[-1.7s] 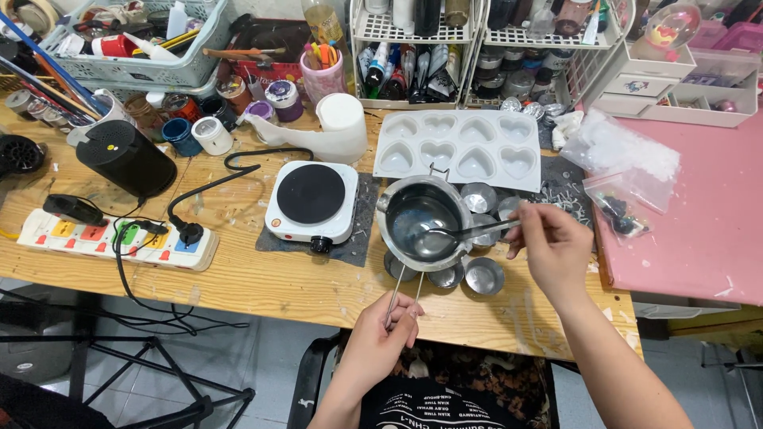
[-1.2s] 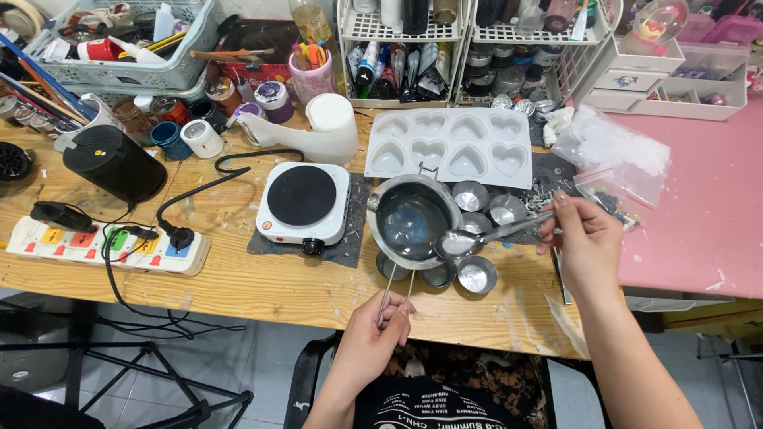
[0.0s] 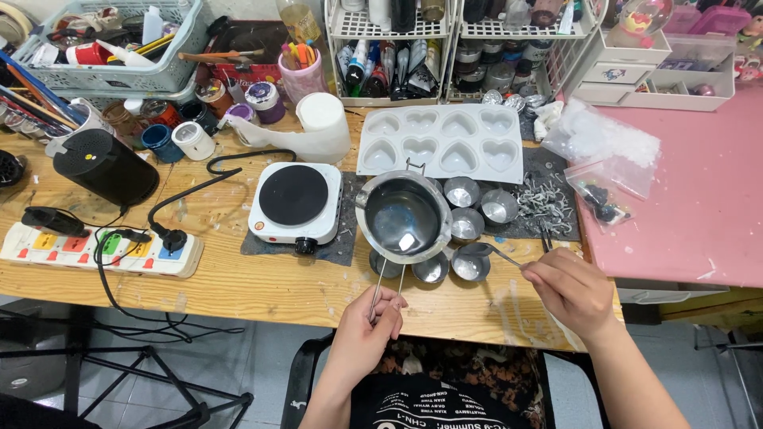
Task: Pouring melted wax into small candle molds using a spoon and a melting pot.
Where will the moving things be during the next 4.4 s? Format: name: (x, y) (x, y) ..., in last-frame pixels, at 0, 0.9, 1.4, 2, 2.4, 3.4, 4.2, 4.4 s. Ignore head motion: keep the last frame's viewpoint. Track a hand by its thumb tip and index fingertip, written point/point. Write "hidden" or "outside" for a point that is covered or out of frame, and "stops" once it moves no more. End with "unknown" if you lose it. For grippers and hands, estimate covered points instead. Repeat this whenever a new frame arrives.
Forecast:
steel melting pot with wire handle: (403, 218) (439, 221) (426, 215) (411, 208) (412, 207) (405, 156) (394, 113) (401, 109)
metal spoon: (501, 255) (492, 233) (512, 233) (522, 242) (531, 227) (446, 167) (489, 118) (508, 124)
left hand: (398, 306)/(401, 307) (425, 307)/(429, 308) (416, 301)/(421, 303) (406, 293)/(410, 295) (406, 292)/(410, 294) (400, 238)/(404, 242) (394, 188)/(399, 192) (401, 180)/(406, 183)
right hand: (525, 268)/(530, 266) (541, 218)/(531, 220) (584, 202)/(569, 211) (578, 237)/(567, 239) (610, 214)/(592, 218) (496, 128)/(485, 141) (553, 79)/(539, 96) (569, 91)/(554, 105)

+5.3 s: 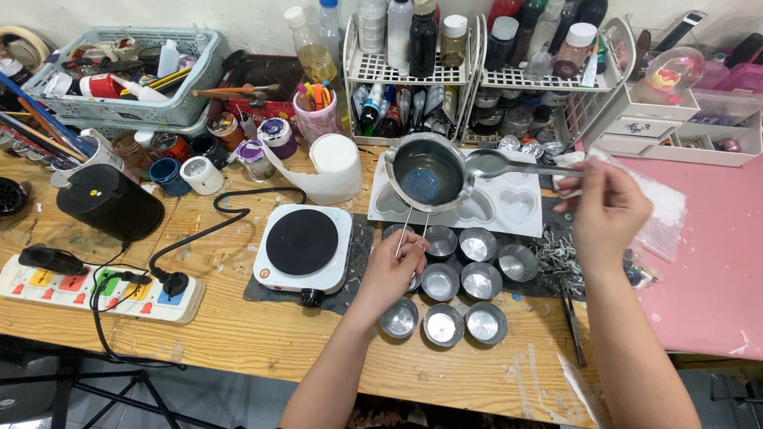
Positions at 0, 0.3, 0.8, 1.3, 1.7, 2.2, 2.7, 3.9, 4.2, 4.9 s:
steel melting pot with wire handle: (428, 173) (434, 175) (433, 177) (423, 175) (414, 172) (413, 170) (443, 160) (458, 167) stops
metal spoon: (525, 168) (483, 174) (477, 190) (518, 180) (525, 183) (520, 177) (528, 156) (556, 174) (568, 182) (570, 153)
left hand: (423, 245)/(428, 250) (426, 250)/(431, 253) (426, 252)/(430, 256) (418, 250)/(422, 252) (411, 246)/(416, 249) (410, 245)/(416, 248) (433, 237)/(438, 242) (442, 241)/(446, 246) stops
right hand: (593, 163)/(577, 166) (521, 171)/(514, 169) (536, 161)/(522, 171) (585, 150)/(570, 159) (580, 150)/(566, 165) (564, 160)/(556, 163) (606, 149)/(585, 149) (629, 140)/(609, 156) (631, 144)/(614, 160) (654, 134)/(633, 141)

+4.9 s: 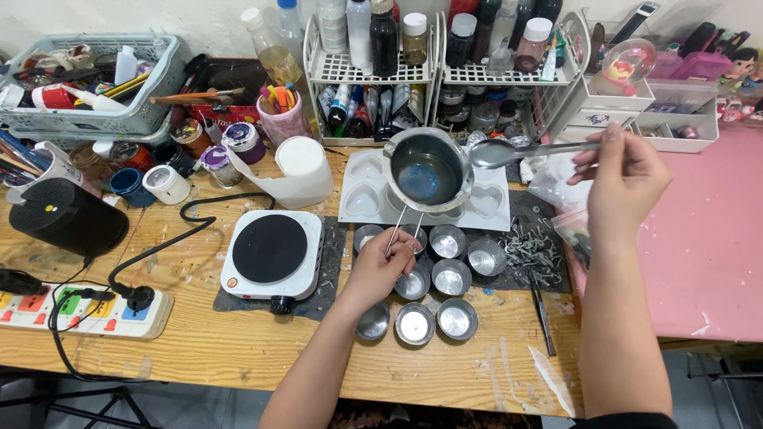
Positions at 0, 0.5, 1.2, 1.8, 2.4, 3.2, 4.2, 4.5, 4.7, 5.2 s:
steel melting pot with wire handle: (427, 170) (434, 173) (429, 171) (425, 168) (423, 171) (428, 172) (409, 164) (408, 165) (409, 165) (417, 167)
metal spoon: (534, 150) (473, 186) (531, 172) (536, 174) (523, 156) (472, 180) (527, 155) (522, 143) (514, 139) (456, 179)
right hand: (611, 129)/(592, 136) (524, 152)/(512, 165) (598, 136)/(585, 150) (583, 137)/(574, 150) (594, 137)/(578, 139) (528, 150)/(515, 161) (572, 137)/(560, 143) (560, 137)/(550, 138) (579, 131)/(562, 135) (502, 162)/(492, 164)

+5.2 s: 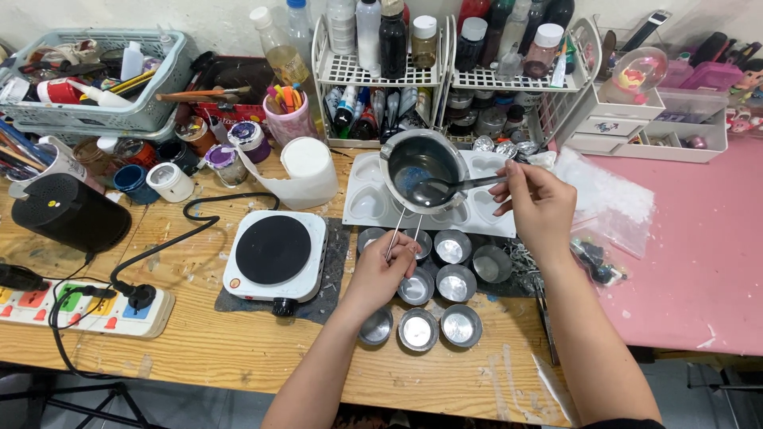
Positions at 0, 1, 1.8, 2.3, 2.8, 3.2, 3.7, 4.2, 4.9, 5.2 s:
steel melting pot with wire handle: (424, 172) (411, 167) (406, 166) (407, 167) (403, 166) (393, 163) (385, 161) (386, 162) (401, 167) (403, 169)
metal spoon: (464, 185) (537, 158) (486, 153) (441, 179) (457, 170) (489, 157) (491, 158) (488, 146) (444, 160) (440, 178)
left hand: (414, 247)/(418, 252) (406, 245)/(411, 246) (403, 242)/(407, 245) (403, 242)/(408, 245) (400, 242)/(405, 246) (396, 238)/(401, 241) (390, 234)/(395, 237) (390, 237)/(396, 238) (398, 243)/(404, 243) (401, 243)/(405, 246)
right hand: (512, 168)/(501, 170) (598, 140)/(580, 149) (548, 149)/(535, 148) (483, 149)/(473, 159) (514, 139)/(502, 150) (553, 130)/(537, 142) (534, 135)/(522, 146) (521, 136)/(513, 138) (480, 154)/(473, 151) (481, 152)/(471, 160)

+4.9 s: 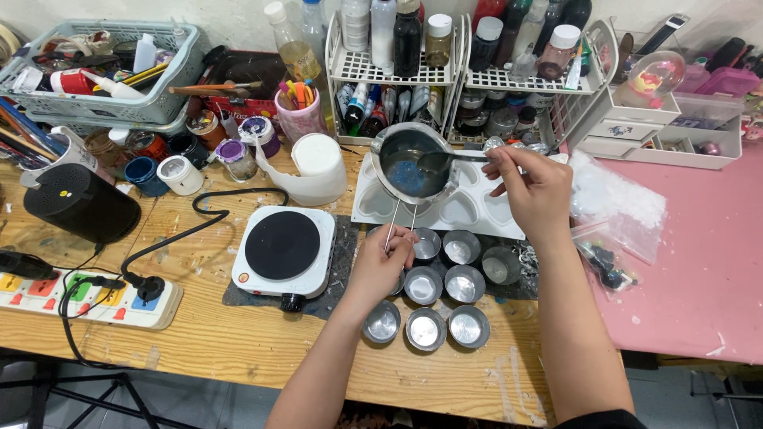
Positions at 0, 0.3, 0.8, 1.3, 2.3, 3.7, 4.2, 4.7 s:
steel melting pot with wire handle: (415, 164) (417, 166) (415, 163) (397, 159) (400, 159) (365, 145) (366, 145) (394, 153)
metal spoon: (460, 158) (454, 177) (470, 169) (504, 158) (467, 146) (476, 172) (463, 166) (446, 148)
left hand: (410, 241)/(415, 241) (413, 241)/(416, 244) (413, 240)/(416, 241) (400, 231)/(405, 233) (402, 232)/(407, 234) (382, 219)/(388, 223) (381, 220)/(388, 224) (400, 229)/(406, 232)
right hand: (497, 153)/(490, 151) (497, 151)/(486, 159) (528, 141)/(516, 152) (565, 136)/(549, 146) (524, 144)/(513, 141) (526, 142)/(515, 153) (506, 154)/(498, 152) (498, 152)/(488, 149)

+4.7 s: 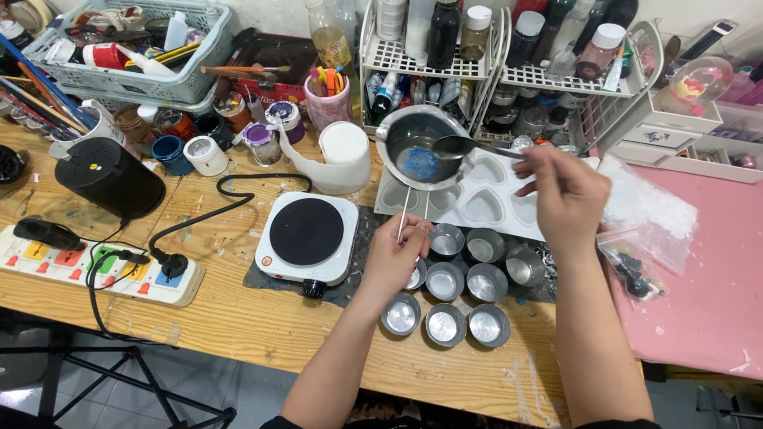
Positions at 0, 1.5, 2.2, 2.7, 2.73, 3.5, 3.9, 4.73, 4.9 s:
steel melting pot with wire handle: (424, 148) (415, 171) (387, 163) (397, 166) (400, 167) (423, 176) (414, 174) (392, 168) (391, 168)
metal spoon: (483, 147) (488, 174) (500, 177) (516, 155) (517, 154) (457, 190) (460, 184) (494, 174) (488, 172)
left hand: (425, 227)/(431, 230) (413, 252)/(419, 254) (395, 242)/(400, 245) (403, 248)/(409, 250) (405, 248)/(411, 250) (420, 256)/(424, 260) (415, 256)/(417, 258) (404, 249)/(409, 251) (403, 248)/(408, 251)
right hand: (538, 154)/(527, 150) (556, 147)/(538, 158) (550, 155)/(538, 159) (582, 145)/(566, 150) (580, 147)/(564, 150) (498, 167)/(484, 176) (520, 158)/(504, 169) (539, 155)/(528, 161) (525, 164)/(517, 162)

